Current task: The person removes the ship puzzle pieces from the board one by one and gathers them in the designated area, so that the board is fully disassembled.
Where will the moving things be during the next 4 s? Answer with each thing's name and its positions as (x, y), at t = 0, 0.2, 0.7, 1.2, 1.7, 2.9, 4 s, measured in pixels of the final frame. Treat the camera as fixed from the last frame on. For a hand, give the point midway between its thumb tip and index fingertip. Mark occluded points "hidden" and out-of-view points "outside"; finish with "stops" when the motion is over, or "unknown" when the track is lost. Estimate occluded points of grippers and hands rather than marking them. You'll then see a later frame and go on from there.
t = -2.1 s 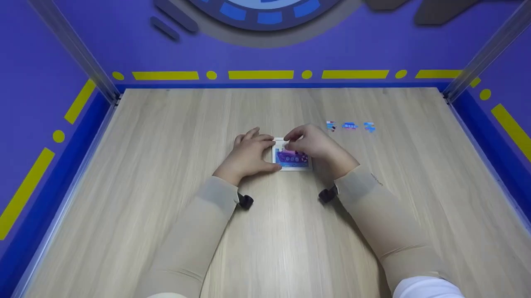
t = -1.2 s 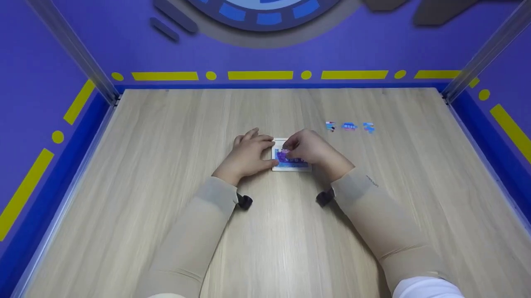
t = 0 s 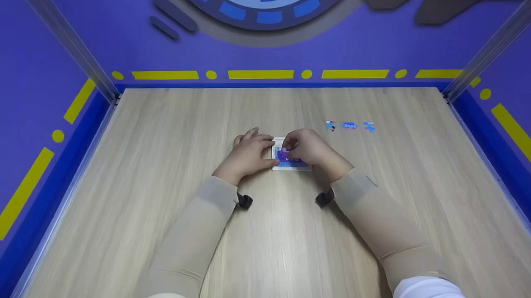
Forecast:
purple and light blue puzzle piece: (282, 155) (282, 155) (282, 153) (292, 141) (324, 133) (335, 140) (335, 141)
right hand: (288, 156) (288, 155) (288, 153) (299, 143) (330, 135) (341, 142) (342, 141)

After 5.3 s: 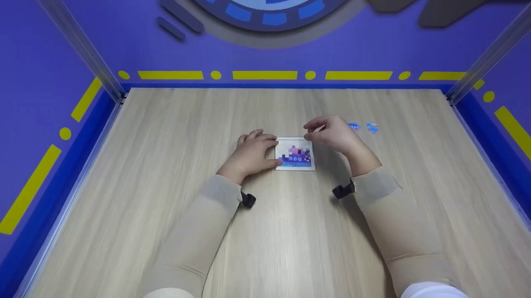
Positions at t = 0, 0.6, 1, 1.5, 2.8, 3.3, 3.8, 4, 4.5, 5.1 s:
pink ship-cabin puzzle piece: (295, 153) (295, 153) (295, 153) (294, 153) (294, 152) (293, 149) (302, 143) (305, 142) (315, 140) (337, 132)
right hand: (307, 136) (300, 148) (297, 153) (298, 155) (297, 155) (297, 152) (306, 146) (310, 146) (321, 143) (341, 134)

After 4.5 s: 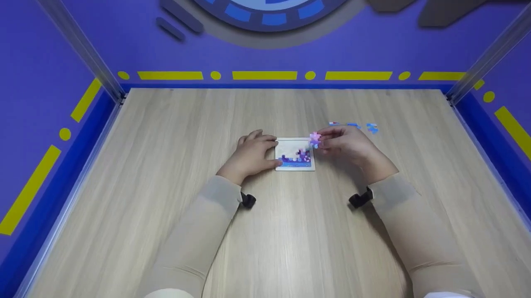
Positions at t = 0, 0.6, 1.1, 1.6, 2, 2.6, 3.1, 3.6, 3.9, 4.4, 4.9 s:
pink ship-cabin puzzle piece: (315, 140) (337, 132) (351, 134) (354, 138) (355, 140) stops
right hand: (321, 143) (341, 134) (355, 135) (359, 139) (360, 141) (360, 143) (357, 131) (345, 123) (332, 127) (313, 141) (307, 154)

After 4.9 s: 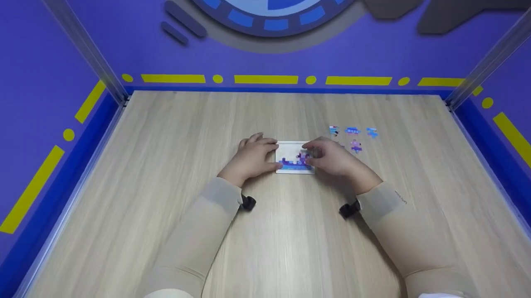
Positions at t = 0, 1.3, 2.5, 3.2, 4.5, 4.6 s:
purple and pink ship-stern puzzle piece: (303, 156) (303, 156) (313, 147) (355, 139) (375, 147) (376, 147)
right hand: (307, 157) (308, 160) (319, 150) (357, 143) (379, 149) (380, 149)

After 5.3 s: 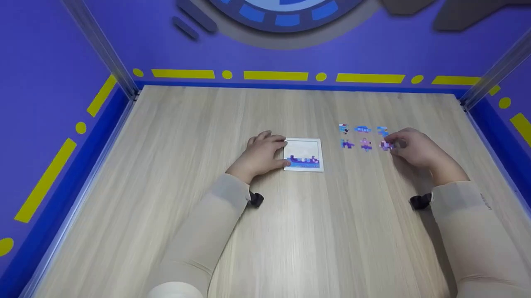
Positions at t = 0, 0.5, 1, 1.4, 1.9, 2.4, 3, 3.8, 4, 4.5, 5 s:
right hand: (391, 149) (388, 146) (359, 135) (328, 126) (307, 138) (300, 150) (298, 164) stops

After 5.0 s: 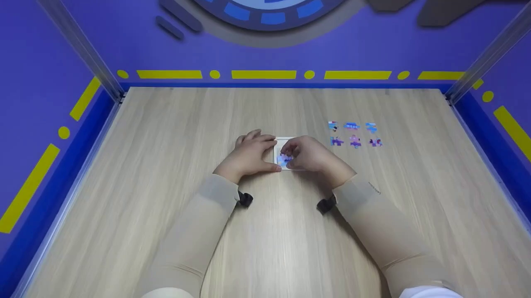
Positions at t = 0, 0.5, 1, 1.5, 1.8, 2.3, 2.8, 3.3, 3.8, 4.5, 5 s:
blue ship-bow corner puzzle piece: (285, 160) (284, 160) (284, 157) (299, 150) (316, 145) (332, 149) (338, 156) (339, 158) (339, 158) (339, 158) hidden
right hand: (289, 164) (289, 164) (288, 161) (303, 153) (320, 149) (336, 153) (342, 159) (342, 161) (341, 159) (318, 145) (299, 145)

